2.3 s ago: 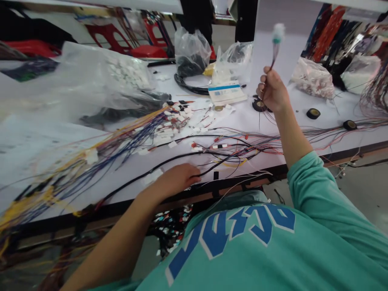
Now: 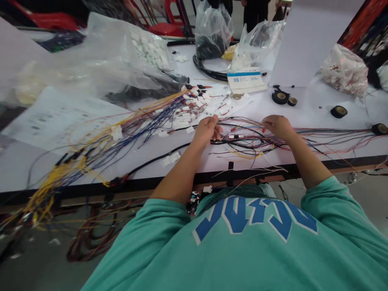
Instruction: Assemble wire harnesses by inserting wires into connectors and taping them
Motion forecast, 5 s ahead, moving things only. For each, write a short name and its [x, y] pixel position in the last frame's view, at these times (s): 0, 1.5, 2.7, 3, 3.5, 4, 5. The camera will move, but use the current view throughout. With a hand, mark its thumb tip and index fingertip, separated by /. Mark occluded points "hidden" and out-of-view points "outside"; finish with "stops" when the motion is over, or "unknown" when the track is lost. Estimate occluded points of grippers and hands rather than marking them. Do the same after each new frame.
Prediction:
right hand: [264, 124]/[260, 126] [269, 156]/[268, 157] [280, 169]/[279, 170] [300, 156]/[299, 156] [294, 152]/[290, 149] [276, 169]/[272, 167] [290, 150]/[285, 149]

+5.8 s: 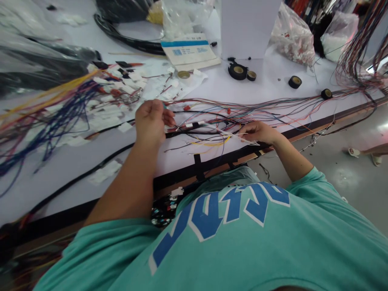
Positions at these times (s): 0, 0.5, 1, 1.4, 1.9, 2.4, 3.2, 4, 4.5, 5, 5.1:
white and teal connector with wires: [163, 107] [164, 105] [167, 106] [173, 109] [179, 114] [181, 115] [186, 120] [186, 115] [192, 121] [185, 117] [189, 118]
left hand: [159, 100]/[162, 106] [160, 99]/[162, 106] [167, 96]/[168, 106] [177, 103]/[179, 109] [180, 110]/[187, 113] [183, 111]/[189, 115] [188, 108]/[189, 124] [194, 116]/[189, 112] [194, 126]/[193, 119] [192, 119]/[187, 113] [193, 119]/[188, 113]
right hand: [242, 139]/[239, 140] [217, 148]/[214, 148] unknown

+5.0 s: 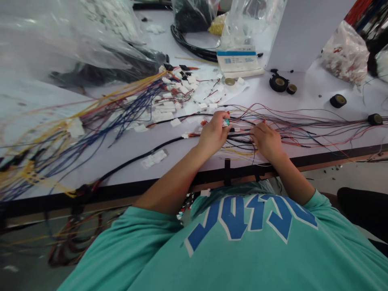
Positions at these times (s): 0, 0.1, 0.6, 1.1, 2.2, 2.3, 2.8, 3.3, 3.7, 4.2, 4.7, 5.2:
white and teal connector with wires: [226, 123] [228, 125] [230, 127] hidden hidden hidden hidden hidden [234, 131] [237, 134] [240, 136] [240, 137]
left hand: [231, 126]/[228, 119] [233, 127]/[229, 120] [233, 129]/[237, 127] [242, 139]/[241, 138] [243, 139]/[241, 140] [243, 139]/[241, 140] [244, 138]/[241, 138] [243, 140]/[241, 136] [242, 140]/[247, 133] [245, 144]/[243, 131] [248, 145]/[241, 135] [249, 145]/[241, 136]
right hand: [251, 134]/[249, 135] [252, 133]/[249, 135] [263, 133]/[257, 135] [259, 138]/[257, 140] [255, 137]/[251, 139] [254, 138]/[250, 139] [246, 152]/[242, 153] [287, 118]/[291, 109] [248, 134]/[245, 132] [253, 135]/[247, 140] [251, 137]/[248, 143] [251, 138]/[248, 144]

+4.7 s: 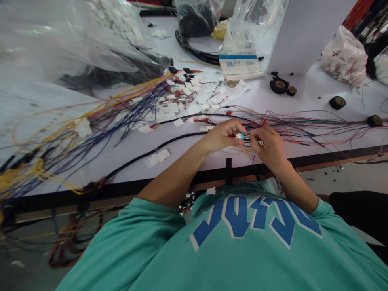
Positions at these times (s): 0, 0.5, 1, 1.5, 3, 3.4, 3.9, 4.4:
white and teal connector with wires: [241, 136] [242, 137] [244, 137] [242, 136] [221, 121] [220, 119] [226, 124] [239, 136]
left hand: [248, 144]/[242, 135] [249, 145]/[242, 136] [251, 144]/[244, 136] [249, 142]/[243, 136] [223, 125]/[221, 122] [220, 116]/[226, 114] [229, 122]/[229, 120] [243, 141]/[248, 141]
right hand: [252, 137]/[249, 142] [252, 138]/[249, 144] [252, 139]/[249, 145] [253, 137]/[250, 144] [246, 135]/[252, 138] [265, 150]/[261, 151] [265, 144]/[261, 145] [264, 142]/[258, 142]

